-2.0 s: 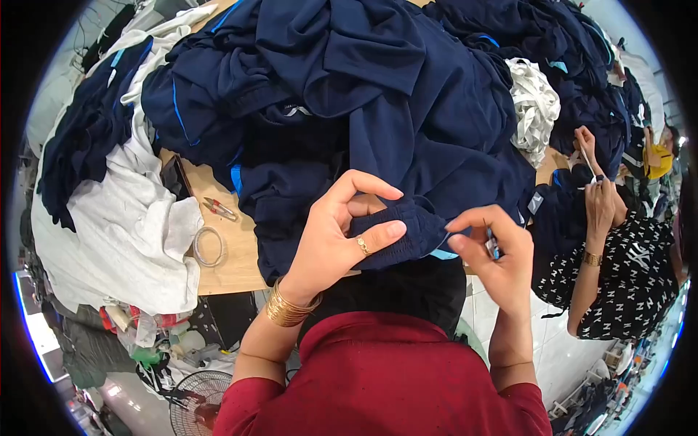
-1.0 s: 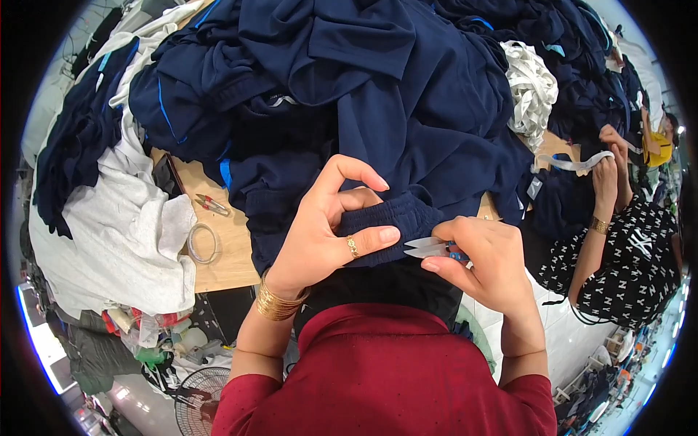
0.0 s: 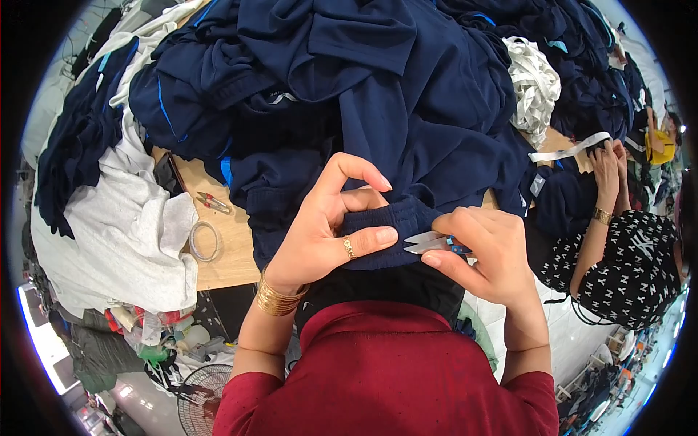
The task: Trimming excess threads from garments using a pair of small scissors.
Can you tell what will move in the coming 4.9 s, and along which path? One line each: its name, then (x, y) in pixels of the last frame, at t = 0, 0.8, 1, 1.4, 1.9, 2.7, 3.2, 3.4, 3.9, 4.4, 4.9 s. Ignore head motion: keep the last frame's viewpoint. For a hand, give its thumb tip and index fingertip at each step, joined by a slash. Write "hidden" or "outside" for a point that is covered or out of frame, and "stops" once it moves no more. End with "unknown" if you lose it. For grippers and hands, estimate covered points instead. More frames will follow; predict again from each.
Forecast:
small blue-handled thread snips: (445, 243) (449, 234) (448, 243) (441, 243) (454, 222) (475, 278) (480, 271) (479, 259) (458, 248) (446, 253) (448, 252)
right hand: (424, 258)/(443, 235) (424, 251)/(444, 235) (425, 252)/(445, 235) (421, 253)/(443, 239) (431, 236)/(447, 219) (430, 267)/(434, 263) (432, 260)/(432, 246) (429, 274)/(439, 236) (430, 271)/(454, 236) (430, 266)/(444, 244) (432, 263)/(449, 243)

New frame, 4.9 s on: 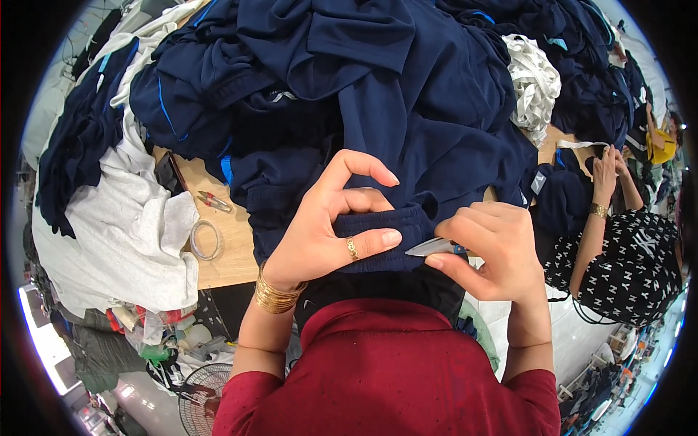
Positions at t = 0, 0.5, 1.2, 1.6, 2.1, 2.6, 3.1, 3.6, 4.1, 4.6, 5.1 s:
small blue-handled thread snips: (448, 247) (457, 231) (447, 234) (449, 229) (461, 206) (454, 217) (459, 199) (482, 168) (487, 170) (495, 221) (513, 218)
navy track pants with elastic waistband: (398, 202) (399, 202) (399, 204) (399, 201) (407, 203) (400, 204) (397, 203) (384, 172) (381, 175) (331, 142) (338, 152)
left hand: (397, 241)/(386, 180) (391, 239)/(388, 180) (391, 243)/(392, 185) (387, 239)/(391, 181) (395, 236)/(401, 179) (384, 237)/(388, 183) (369, 234)/(376, 179) (318, 219)/(305, 159) (315, 217)/(300, 160) (212, 152)/(195, 136) (224, 176)/(192, 162)
right hand: (432, 258)/(449, 238) (439, 246)/(454, 222) (431, 245)/(443, 225) (433, 240)/(447, 221) (439, 195)/(443, 183) (413, 228)/(413, 207) (418, 207)/(409, 179) (448, 180)/(449, 172) (453, 179)/(454, 173) (467, 205)/(468, 188) (492, 204)/(497, 191)

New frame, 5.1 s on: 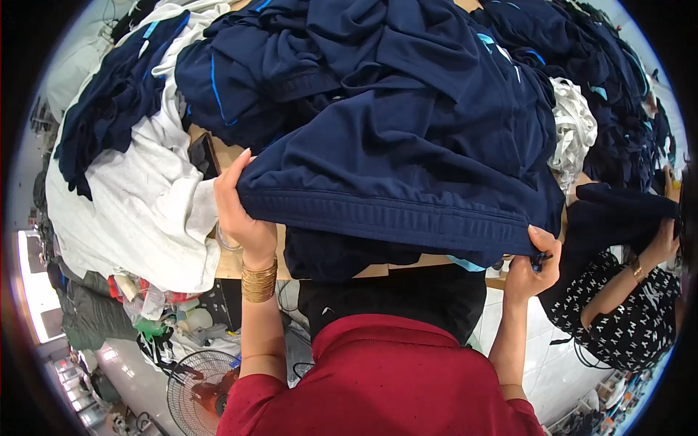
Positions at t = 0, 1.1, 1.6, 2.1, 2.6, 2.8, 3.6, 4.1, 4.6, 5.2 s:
small blue-handled thread snips: (540, 258) (586, 218) (581, 227) (607, 241) (539, 162) (538, 189) (498, 135) (501, 149) (500, 144) (522, 151)
navy track pants with elastic waistband: (398, 172) (437, 173) (421, 178) (426, 216) (422, 204) (423, 210) (408, 187) (396, 190) (398, 191) (430, 208)
left hand: (277, 173)/(243, 152) (312, 192)/(315, 166) (319, 200)/(291, 164) (292, 211)/(303, 169) (309, 129)/(309, 117) (333, 163)/(334, 142) (331, 131)/(324, 139) (341, 141)/(337, 143) (342, 143)/(337, 141) (391, 189)/(391, 182)
right hand: (523, 242)/(530, 231) (569, 209)/(574, 200) (567, 211)/(573, 206) (581, 239)/(586, 223) (520, 166)/(525, 147) (515, 187)/(519, 163) (487, 132)/(500, 133) (485, 135)/(500, 138) (483, 133)/(498, 138) (508, 140)/(525, 137)

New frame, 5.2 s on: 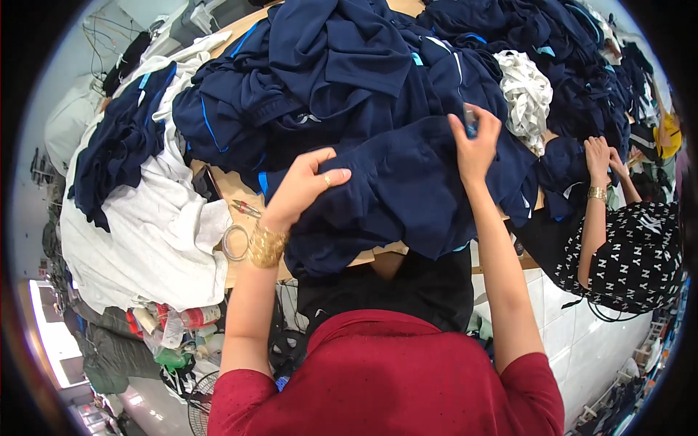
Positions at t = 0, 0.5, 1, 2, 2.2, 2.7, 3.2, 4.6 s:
small blue-handled thread snips: (470, 122) (417, 226) (418, 231) (429, 221) (430, 223) (430, 224) (432, 223) (438, 220)
navy track pants with elastic waistband: (393, 187) (398, 176) (399, 176) (404, 178) stops
left hand: (350, 174)/(351, 170) (377, 205)/(352, 211) (375, 214)/(341, 218) (382, 218)/(362, 161) (383, 218)/(364, 163) (382, 217)/(365, 162) (388, 220)/(366, 166) (391, 221)/(370, 175)
right hand: (454, 116)/(470, 109) (393, 209)/(397, 201) (399, 212)/(400, 204) (413, 227)/(425, 210) (416, 229)/(427, 211) (417, 229)/(427, 213) (420, 231)/(432, 211) (417, 235)/(430, 211)

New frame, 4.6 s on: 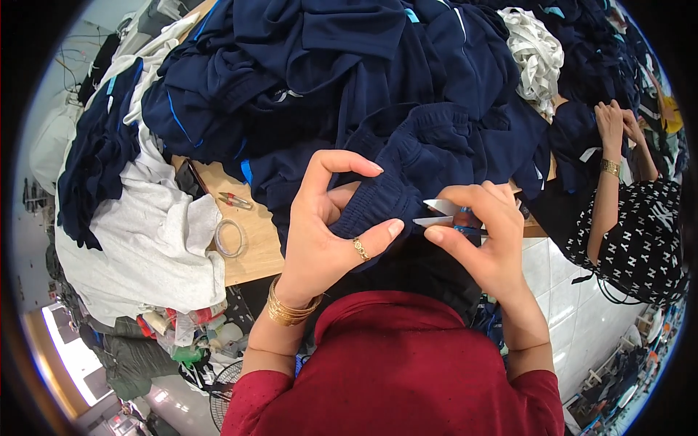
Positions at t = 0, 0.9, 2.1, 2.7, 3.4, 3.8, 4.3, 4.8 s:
small blue-handled thread snips: (454, 217) (449, 226) (451, 229) (477, 239) (450, 211) (446, 218) stops
left hand: (398, 223)/(369, 167) (402, 228)/(377, 174) (402, 228)/(381, 169) (400, 221)/(379, 167) (378, 200)/(365, 160) (386, 199)/(369, 165) (390, 200)/(372, 166) (394, 202)/(374, 168)
right hand: (429, 234)/(444, 206) (433, 236)/(449, 214) (434, 239)/(451, 219) (433, 217)/(431, 211) (418, 226)/(436, 195) (418, 223)/(439, 205) (421, 222)/(443, 204) (424, 219)/(444, 206)

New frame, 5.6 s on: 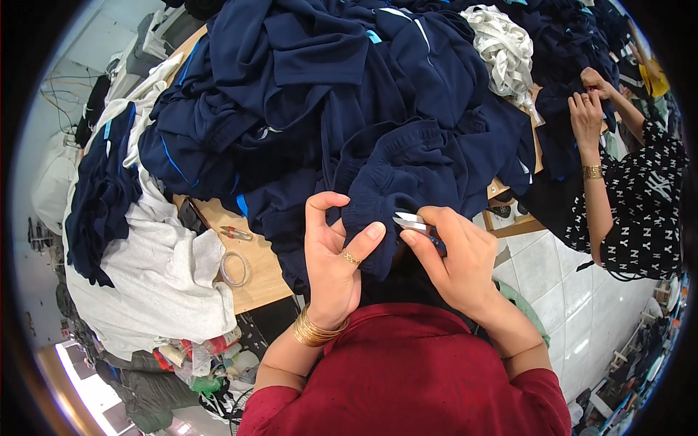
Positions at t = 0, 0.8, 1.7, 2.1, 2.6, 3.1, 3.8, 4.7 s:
small blue-handled thread snips: (425, 229) (444, 239) (437, 222) (437, 221) (457, 201) (490, 167) (488, 199) (483, 234)
navy track pants with elastic waistband: (401, 178) (403, 173) (404, 178) (403, 179) (400, 182) (374, 202) (407, 195) (406, 200)
left hand: (378, 227)/(345, 194) (382, 227)/(348, 194) (381, 222)/(358, 177) (377, 220)/(363, 179) (369, 222)/(355, 180) (289, 231)/(280, 205) (383, 180)/(383, 181) (392, 225)/(362, 160)
right hand: (408, 231)/(421, 218) (403, 229)/(412, 204) (413, 237)/(432, 215) (411, 235)/(432, 214) (429, 212)/(444, 188) (468, 167)/(468, 162) (457, 197)/(460, 185) (444, 225)/(444, 213)

